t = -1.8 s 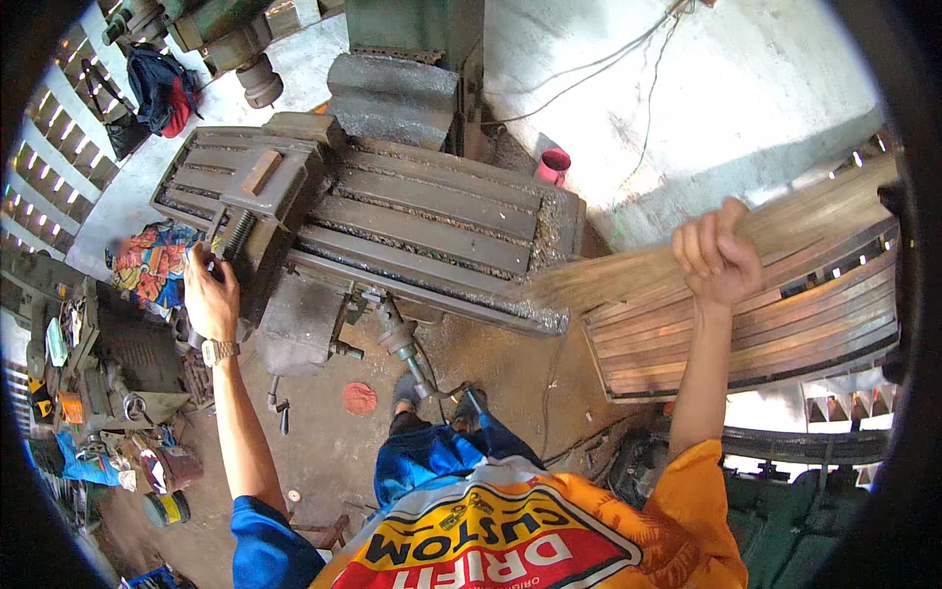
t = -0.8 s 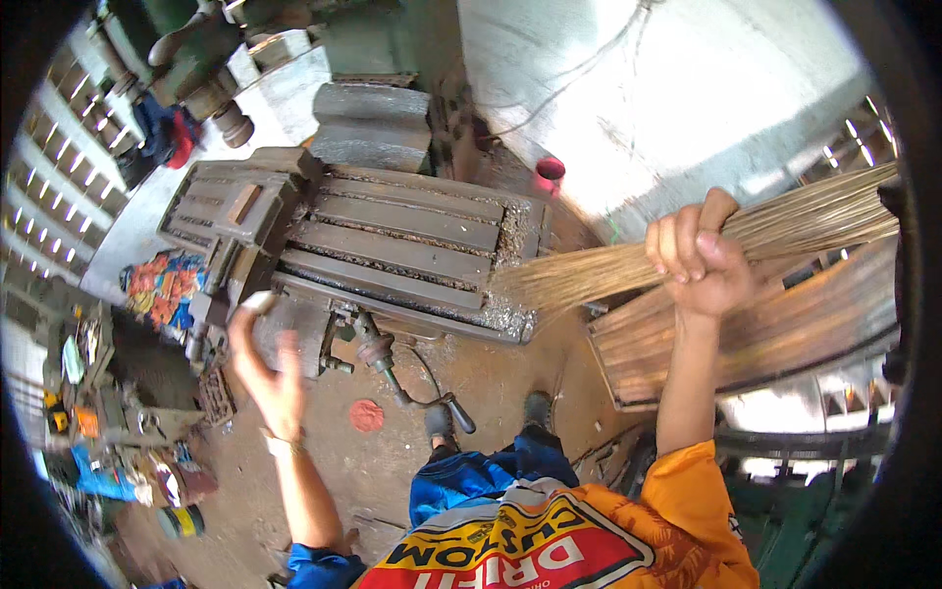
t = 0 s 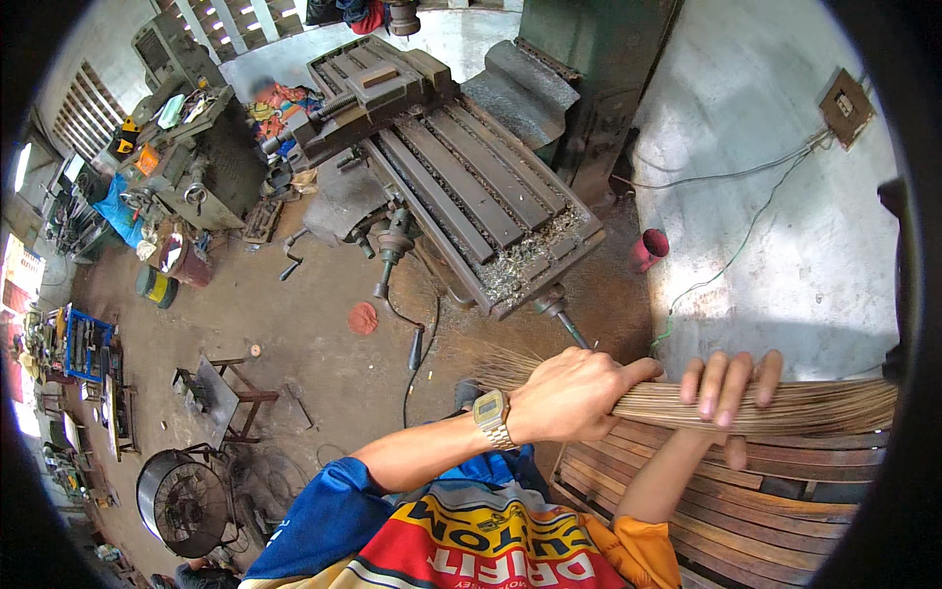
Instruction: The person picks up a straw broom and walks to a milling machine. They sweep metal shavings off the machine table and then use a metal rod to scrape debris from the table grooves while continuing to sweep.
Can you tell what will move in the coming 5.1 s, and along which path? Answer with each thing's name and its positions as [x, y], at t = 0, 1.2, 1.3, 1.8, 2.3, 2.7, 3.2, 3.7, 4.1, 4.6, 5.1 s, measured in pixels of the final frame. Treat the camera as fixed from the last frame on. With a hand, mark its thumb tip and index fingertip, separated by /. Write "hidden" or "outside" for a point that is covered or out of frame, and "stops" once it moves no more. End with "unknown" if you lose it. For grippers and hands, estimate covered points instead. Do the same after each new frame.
straw stick broom: [692, 405] [685, 224] [687, 225] [609, 174] [501, 135] [530, 99] [496, 103] [569, 134] [603, 152] [541, 134] [606, 168]
left hand: [604, 414]/[642, 369] [616, 203]/[619, 161] [615, 203]/[617, 161] [522, 142]/[512, 114] [458, 113]/[450, 106] [497, 155]/[490, 142] [471, 126]/[457, 109] [528, 155]/[513, 129] [544, 204]/[532, 186] [494, 167]/[479, 146] [555, 186]/[541, 155]
right hand: [724, 483]/[759, 392] [800, 304]/[808, 271] [787, 310]/[804, 285] [709, 243]/[724, 195] [492, 149]/[510, 127] [511, 46]/[521, 23] [491, 86]/[506, 59] [675, 115]/[708, 94] [618, 95]/[629, 71] [576, 109]/[590, 82] [818, 174]/[824, 164]

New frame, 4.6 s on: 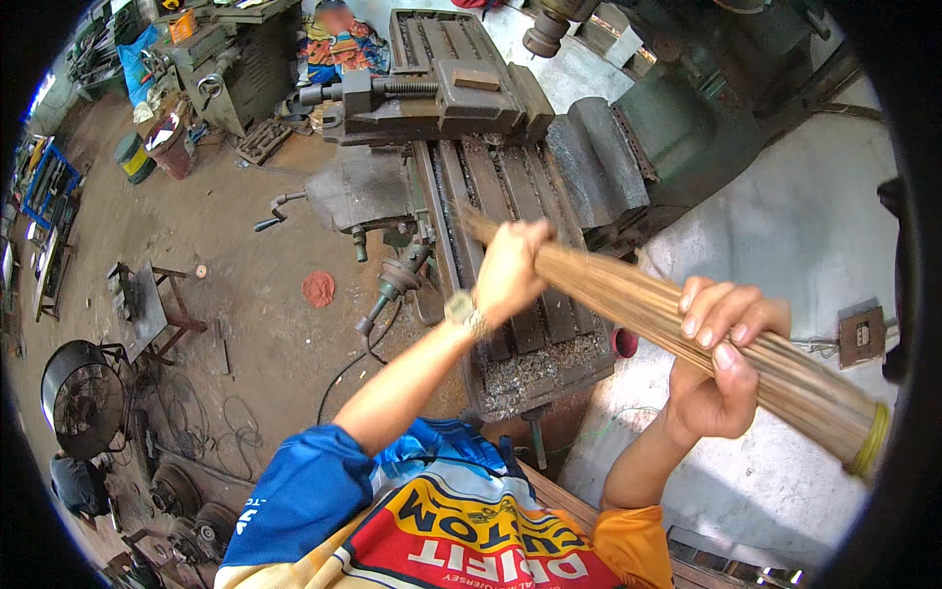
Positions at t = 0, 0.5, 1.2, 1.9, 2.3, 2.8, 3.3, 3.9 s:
straw stick broom: [648, 306] [694, 411] [693, 435] [712, 409] [691, 351] [721, 319] [750, 367] [730, 306]
left hand: [556, 268]/[553, 237] [616, 344]/[625, 310] [624, 373]/[641, 343] [618, 379]/[626, 358] [621, 300]/[622, 275] [642, 240]/[654, 223] [656, 337]/[659, 328] [629, 295]/[638, 282]
right hand: [727, 376]/[754, 357] [805, 555]/[816, 538] unknown

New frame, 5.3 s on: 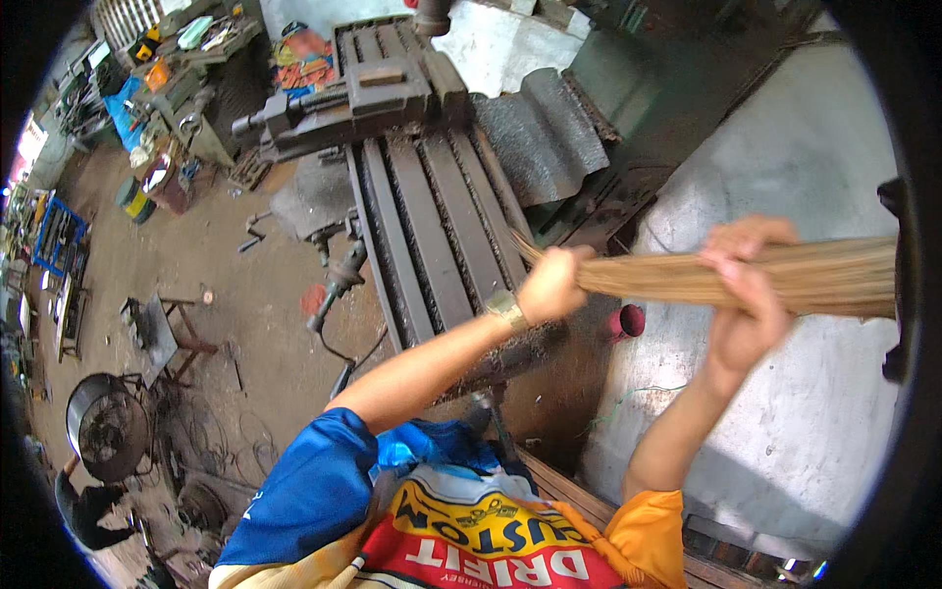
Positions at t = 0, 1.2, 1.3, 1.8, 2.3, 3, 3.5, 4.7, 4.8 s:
straw stick broom: [692, 280] [694, 272] [696, 309] [702, 297] [701, 287] [693, 278] [692, 407] [246, 492] [220, 486]
left hand: [578, 286]/[588, 269] [590, 255]/[596, 240] [585, 306]/[595, 291] [592, 255]/[598, 243] [582, 222]/[588, 207] [569, 226]/[575, 208] [618, 364]/[628, 337] [250, 524]/[216, 497] [225, 527]/[195, 504]
right hand: [728, 268]/[743, 239] [745, 299]/[764, 271] [743, 309]/[759, 283] [755, 346]/[776, 323] [780, 385]/[812, 359] [772, 359]/[802, 329] [810, 496]/[817, 482] [239, 502]/[233, 486] [220, 490]/[213, 477]

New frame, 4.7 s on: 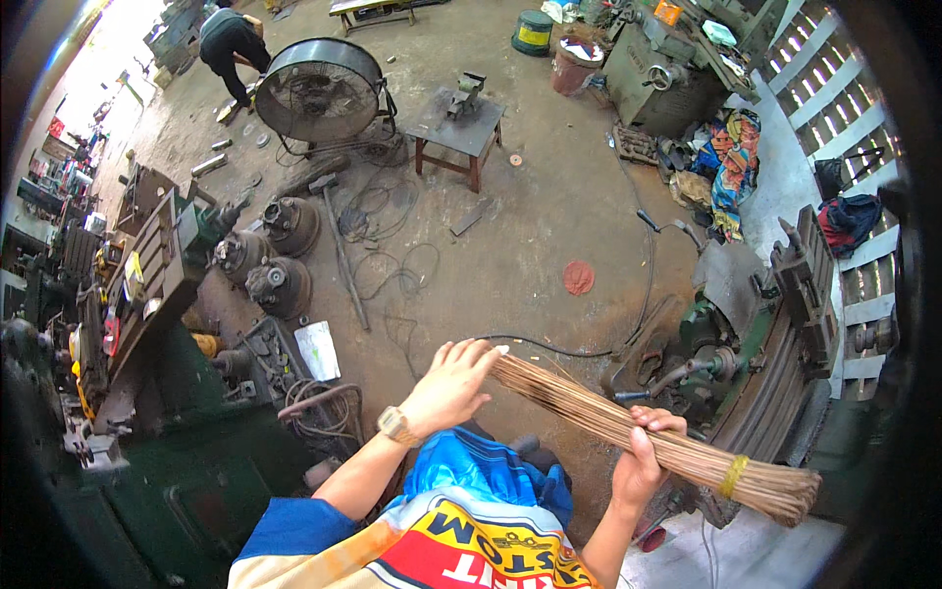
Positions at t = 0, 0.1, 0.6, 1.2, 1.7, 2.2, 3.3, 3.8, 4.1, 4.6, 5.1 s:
straw stick broom: [633, 430] [623, 401] [577, 301] [560, 80] [561, 4] [574, 5] [559, 30] [552, 30] [559, 25] [558, 29] [551, 29]
left hand: [487, 398]/[503, 348] [457, 368]/[466, 319] [506, 309]/[515, 259] [576, 61]/[567, 47] [569, 12]/[567, 4] [583, 13]/[580, 9] [564, 37]/[563, 36] [558, 38]/[558, 40] [565, 34]/[566, 36] [561, 34]/[562, 37] [555, 33]/[555, 39]
right hand: [635, 436]/[657, 427] [603, 395]/[625, 387] [564, 282]/[566, 267] [569, 117]/[561, 93] [609, 102]/[614, 100] [628, 62]/[629, 61] [667, 27]/[670, 31] [705, 47]/[708, 55] [707, 48]/[709, 53] [710, 41]/[710, 46] [713, 41]/[706, 40]

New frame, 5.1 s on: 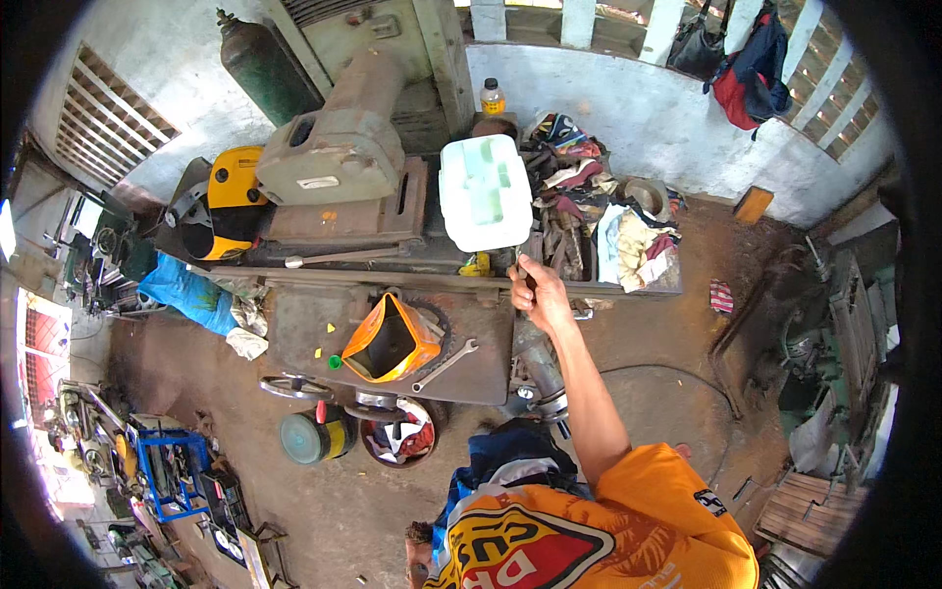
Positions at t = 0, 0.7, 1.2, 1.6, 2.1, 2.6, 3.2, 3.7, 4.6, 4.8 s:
straw stick broom: [419, 532] [417, 531] [415, 530] [424, 515] [463, 493] [587, 484] [714, 476] [727, 501] [843, 483] [847, 475]
flat metal scraper rod: [521, 253] [544, 218] [607, 277] [673, 381] [771, 465] [785, 555] [816, 545] hidden hidden hidden
left hand: [433, 533]/[433, 524] [431, 534]/[433, 529] [433, 531]/[431, 528] [441, 527]/[439, 521] [475, 503]/[476, 491] [587, 494]/[595, 484] [713, 480]/[717, 478] [722, 514]/[725, 506] [846, 480]/[847, 473] [851, 470]/[852, 463]
right hand: [525, 253]/[517, 279] [548, 243]/[539, 256] [595, 323]/[583, 324] [660, 430]/[654, 436] [747, 508]/[740, 497] [763, 577]/[761, 570] [803, 561]/[807, 557] unknown

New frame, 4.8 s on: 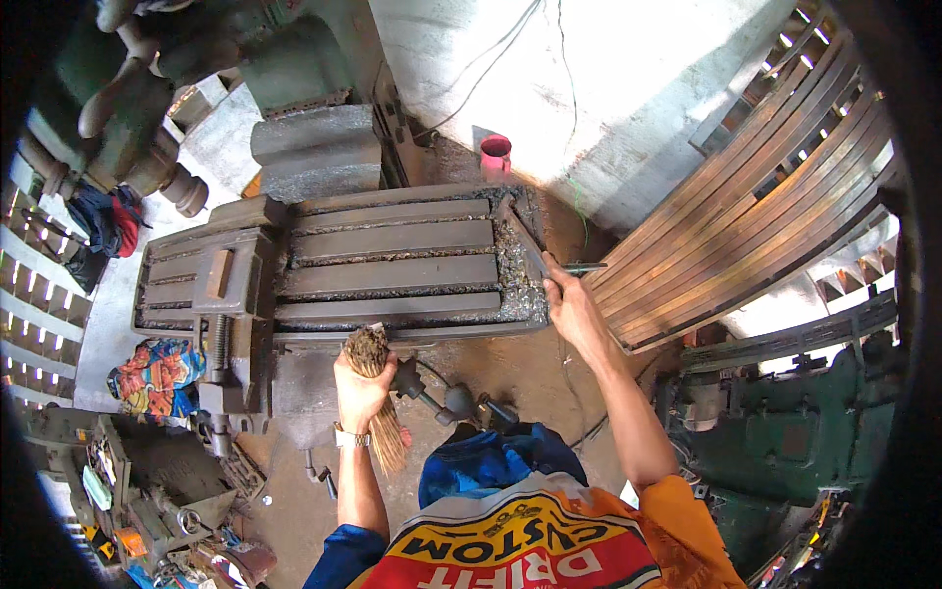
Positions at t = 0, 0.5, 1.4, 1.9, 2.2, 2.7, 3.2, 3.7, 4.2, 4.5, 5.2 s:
straw stick broom: [374, 383] [379, 377] [383, 377] [386, 371] [385, 371] [388, 369] [387, 369] [385, 370] [385, 371] [386, 371] [391, 352]
flat metal scraper rod: [530, 243] [540, 302] [553, 216] [536, 162] [542, 186] [555, 243] [549, 213] [552, 190] [555, 227] [506, 172] [532, 180]
right hand: [549, 284]/[547, 257] [562, 345]/[561, 307] [592, 152]/[588, 193] [562, 108]/[559, 149] [569, 144]/[567, 186] [607, 213]/[590, 251] [614, 194]/[595, 227] [608, 167]/[592, 202] [618, 195]/[605, 230] [562, 131]/[554, 170] [576, 138]/[576, 172]

